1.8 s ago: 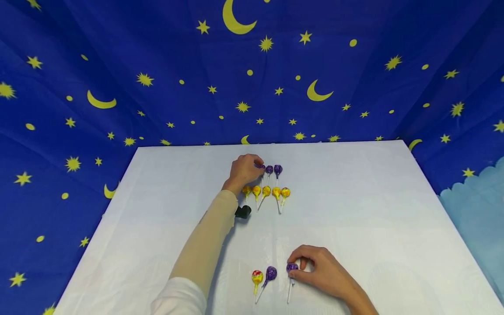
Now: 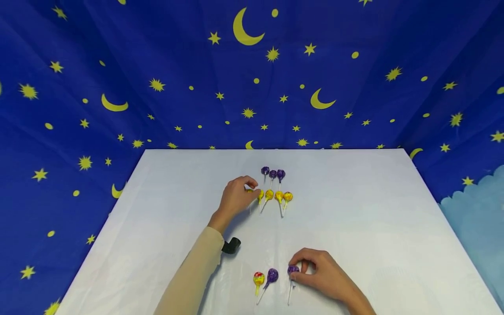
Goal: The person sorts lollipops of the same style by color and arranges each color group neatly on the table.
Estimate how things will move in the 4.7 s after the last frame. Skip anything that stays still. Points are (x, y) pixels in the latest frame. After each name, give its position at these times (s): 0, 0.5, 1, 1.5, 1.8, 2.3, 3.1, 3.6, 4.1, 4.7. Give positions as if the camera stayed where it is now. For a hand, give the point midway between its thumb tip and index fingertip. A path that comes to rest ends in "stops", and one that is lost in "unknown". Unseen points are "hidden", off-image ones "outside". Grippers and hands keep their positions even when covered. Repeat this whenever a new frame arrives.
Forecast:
left hand: (257, 188) (257, 198) (260, 212) (259, 224) (258, 230) (258, 242) (268, 263) (267, 269) (260, 276) (258, 277)

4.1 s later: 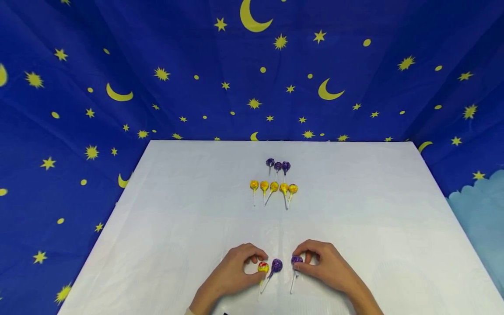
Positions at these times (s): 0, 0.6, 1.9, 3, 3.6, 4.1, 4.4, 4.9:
purple lollipop: (297, 261) (296, 259) (299, 216) (298, 183) (298, 172) (298, 166) (297, 166) (293, 167)
right hand: (292, 261) (291, 261) (297, 217) (296, 182) (295, 171) (295, 164) stops

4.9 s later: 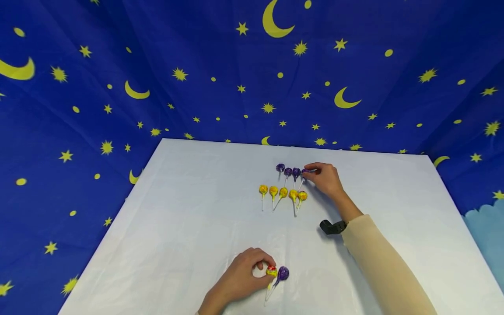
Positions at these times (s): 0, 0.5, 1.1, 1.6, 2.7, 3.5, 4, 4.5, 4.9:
right hand: (303, 172) (303, 173) (307, 174) (309, 176) (301, 206) (294, 224) (290, 235) (286, 251) (281, 264)

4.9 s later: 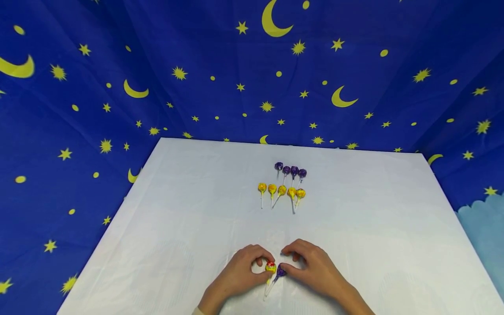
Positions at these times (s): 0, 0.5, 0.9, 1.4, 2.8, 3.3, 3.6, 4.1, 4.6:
yellow and red lollipop: (271, 268) (271, 267) (270, 259) (263, 234) (253, 190) stops
purple lollipop: (281, 270) (283, 271) (282, 270) (282, 271) (283, 271) (283, 270) (284, 270) (287, 266) (292, 253)
left hand: (271, 269) (272, 268) (271, 260) (263, 234) (253, 189) stops
right hand: (280, 260) (279, 271) (279, 272) (279, 271) (279, 271) (280, 272) (281, 271) (283, 267) (288, 254)

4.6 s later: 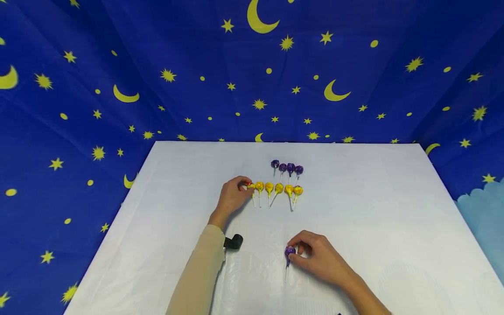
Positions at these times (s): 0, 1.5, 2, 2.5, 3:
purple lollipop: (290, 252) (305, 211) (311, 189) (309, 170) (306, 170)
right hand: (286, 253) (303, 211) (309, 188) (308, 168) (305, 167)

